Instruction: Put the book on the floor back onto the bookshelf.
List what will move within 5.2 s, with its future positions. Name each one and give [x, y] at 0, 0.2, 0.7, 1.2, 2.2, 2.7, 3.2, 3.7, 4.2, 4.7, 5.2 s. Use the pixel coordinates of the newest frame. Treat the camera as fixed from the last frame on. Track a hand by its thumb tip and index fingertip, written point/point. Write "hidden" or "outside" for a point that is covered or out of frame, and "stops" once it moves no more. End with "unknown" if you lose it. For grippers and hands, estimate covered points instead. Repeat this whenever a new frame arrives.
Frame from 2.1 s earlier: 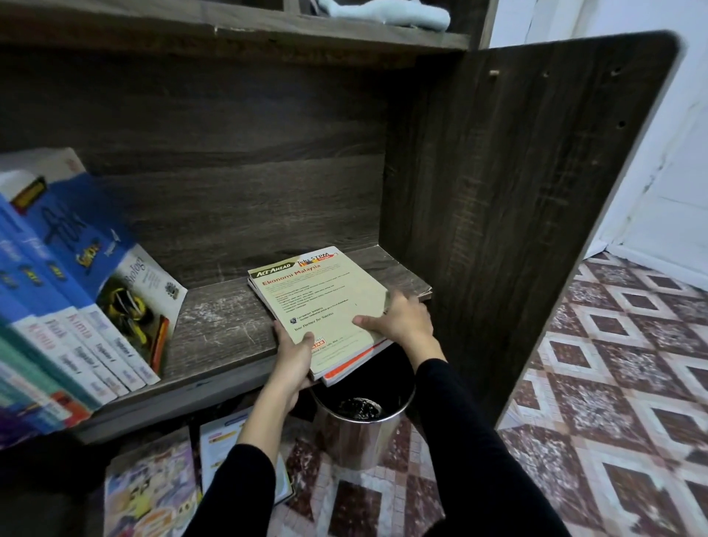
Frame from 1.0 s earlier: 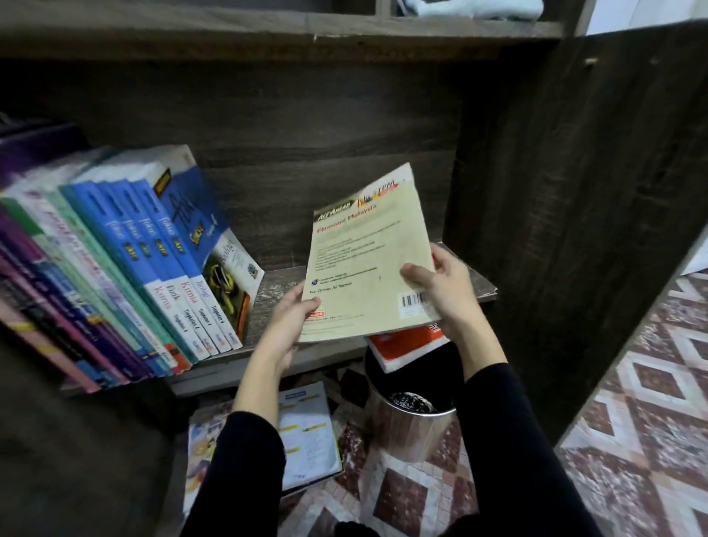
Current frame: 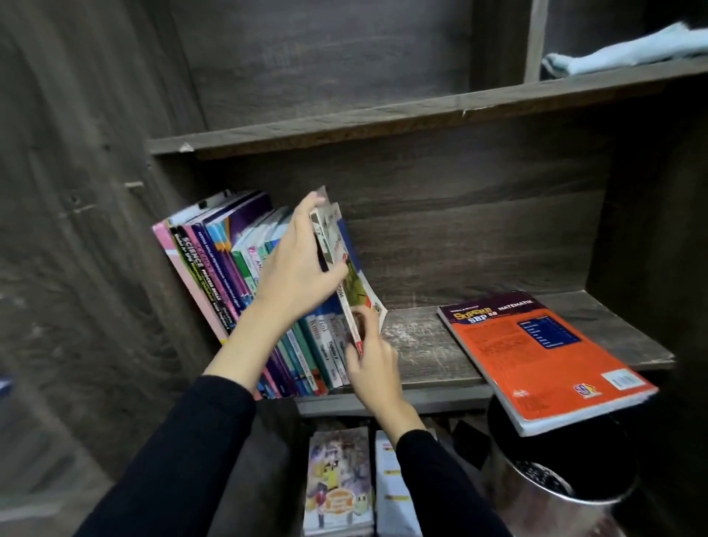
cream Ekonomi Malaysia book: [352, 282] [347, 283] [354, 305] [352, 294] [371, 300] stops
orange Matematik book: [537, 354] [537, 354] [537, 354] [537, 354] [537, 354] [529, 354] [538, 372] [534, 371] [500, 286] [391, 292] [360, 297]
left hand: [345, 256]/[324, 191] [346, 273]/[322, 211] [358, 280]/[332, 219] [348, 267]/[326, 212] [448, 374]/[441, 361] [511, 381]/[482, 391] [482, 377]/[475, 374] [481, 380]/[464, 348] [445, 331]/[435, 309] [412, 198]/[369, 150] [352, 255]/[343, 208]
right hand: [352, 341]/[347, 304] [352, 348]/[350, 308] [371, 388]/[362, 343] [375, 369]/[369, 349] [527, 371]/[523, 361] [591, 382]/[611, 365] [577, 413]/[609, 376] [567, 399]/[584, 358] [536, 332]/[588, 275] [408, 341]/[421, 309] [367, 359]/[367, 321]

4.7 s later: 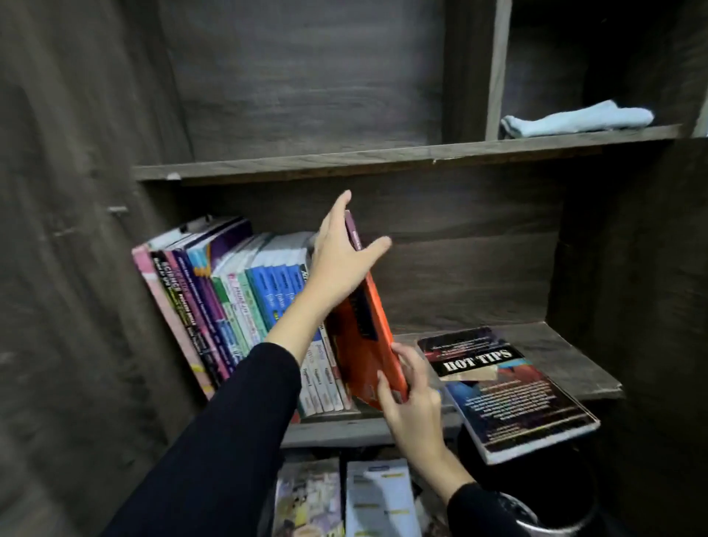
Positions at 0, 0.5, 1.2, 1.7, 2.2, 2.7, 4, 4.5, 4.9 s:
orange Matematik book: [365, 321] [336, 325] [339, 337] [338, 329] [340, 323] [343, 362] stops
dark Hot Tips book: [503, 387] [503, 387] [503, 387] [503, 387] [503, 387] [503, 387] [498, 404] [477, 338] [381, 309]
left hand: [386, 234]/[348, 188] [329, 284]/[322, 240] [343, 307]/[315, 243] [333, 303]/[312, 244] [331, 297]/[309, 244] [401, 356]/[393, 344] [481, 414]/[435, 378] [458, 366]/[415, 337] [396, 265]/[323, 208]
right hand: [380, 369]/[393, 338] [340, 387]/[341, 349] [345, 428]/[343, 373] [352, 411]/[350, 378] [353, 412]/[353, 380] [445, 389]/[447, 378] [527, 427]/[541, 385] [505, 365]/[539, 302] [382, 355]/[409, 302]

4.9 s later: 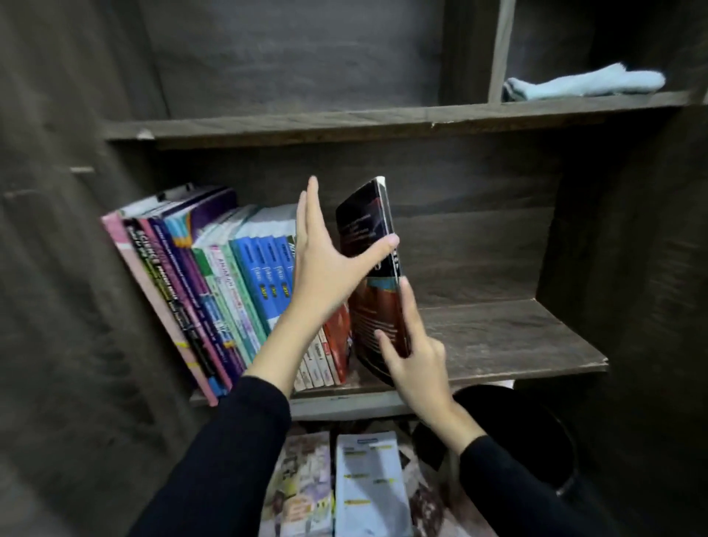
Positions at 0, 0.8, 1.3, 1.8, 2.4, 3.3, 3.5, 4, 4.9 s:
dark Hot Tips book: [374, 282] [335, 310] [340, 306] [340, 301] [332, 285] stops
left hand: [391, 235]/[312, 174] [347, 284]/[316, 226] [334, 288]/[307, 220] [324, 277]/[304, 224] [328, 333]/[322, 319] [340, 466]/[333, 460] [345, 480]/[336, 481] [361, 491]/[339, 464] [364, 484]/[337, 462]
right hand: [375, 330]/[403, 274] [318, 368]/[334, 316] [343, 388]/[349, 336] [341, 382]/[345, 338] [377, 371]/[379, 362] [401, 473]/[401, 461] [398, 496]/[400, 482] [384, 496]/[402, 471] [392, 501]/[397, 502]

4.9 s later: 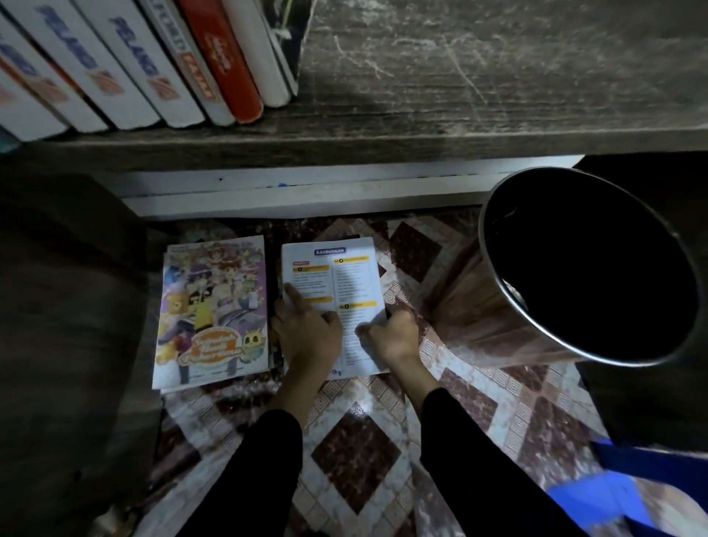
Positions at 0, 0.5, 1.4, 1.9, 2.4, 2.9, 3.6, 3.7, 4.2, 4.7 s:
grey and pink book with white contents page: [335, 307] [345, 325] [364, 343] [363, 382] hidden hidden hidden hidden hidden hidden
left hand: [324, 309]/[282, 281] [332, 321]/[280, 308] [341, 320]/[314, 286] [320, 323]/[302, 260] [626, 536]/[598, 355] unknown
right hand: [364, 329]/[370, 328] [365, 342]/[391, 333] [375, 334]/[403, 288] [374, 343]/[411, 277] outside unknown

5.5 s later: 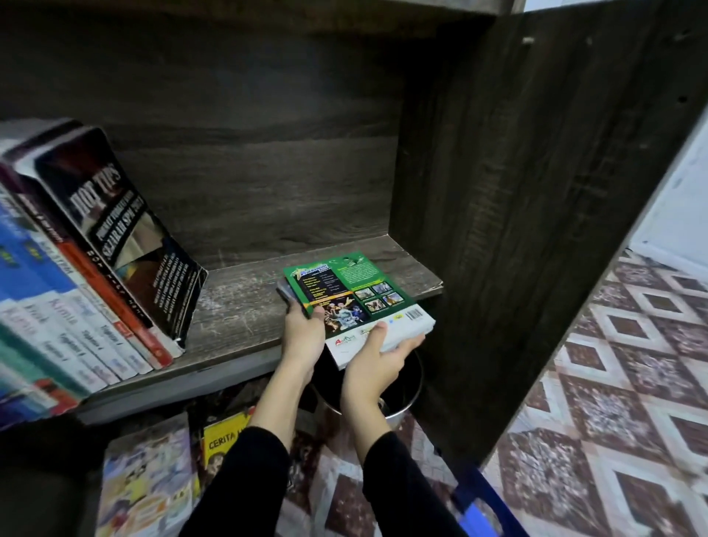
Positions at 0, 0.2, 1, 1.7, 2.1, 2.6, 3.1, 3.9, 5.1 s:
grey and pink book with white contents page: [418, 330] [406, 325] [357, 348] stops
green comic book: [354, 301] [347, 293] [339, 293] [331, 305] [287, 254] [58, 211] [72, 235] [112, 229] [100, 237]
colourful book with blue and white back cover: [285, 293] [286, 290] [332, 295] stops
left hand: [317, 306]/[309, 296] [316, 314]/[314, 311] [305, 317]/[316, 318] [289, 316]/[292, 293] [240, 288]/[232, 264] [149, 194]/[21, 95] [130, 269]/[73, 209] [126, 250]/[65, 196] [303, 334]/[289, 336]
right hand: [386, 326]/[424, 333] [372, 315]/[412, 326] [351, 314]/[397, 301] [345, 322]/[355, 291] [327, 292]/[341, 231] [189, 299]/[172, 261] [151, 337]/[149, 299] [193, 328]/[172, 281] [373, 308]/[380, 305]

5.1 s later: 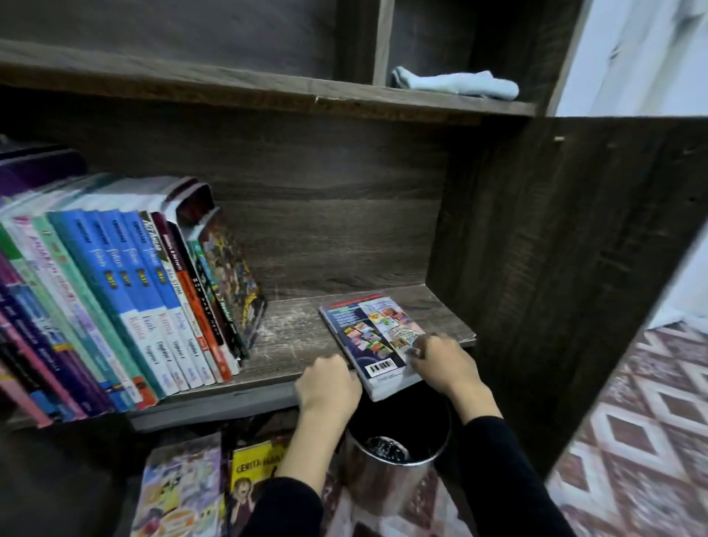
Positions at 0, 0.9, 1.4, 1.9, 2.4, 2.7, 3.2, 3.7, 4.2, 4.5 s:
colourful book with blue and white back cover: [374, 338] [378, 350] [377, 336] [333, 262] [254, 271] [225, 273] [233, 279] [239, 272] stops
left hand: [346, 367]/[333, 367] [361, 352]/[357, 351] [363, 347]/[353, 328] [306, 232]/[272, 205] [280, 257]/[255, 185] [237, 294]/[198, 235] [233, 276]/[211, 224] [225, 265]/[201, 232] [218, 311]/[223, 264] [254, 354]/[253, 337]
right hand: [410, 352]/[416, 349] [392, 350]/[416, 337] [386, 350]/[407, 310] [332, 295]/[364, 235] [257, 314]/[269, 272] [233, 347]/[226, 294] [242, 357]/[250, 329] [261, 347]/[256, 317] [270, 344]/[277, 338] [307, 355]/[315, 349]

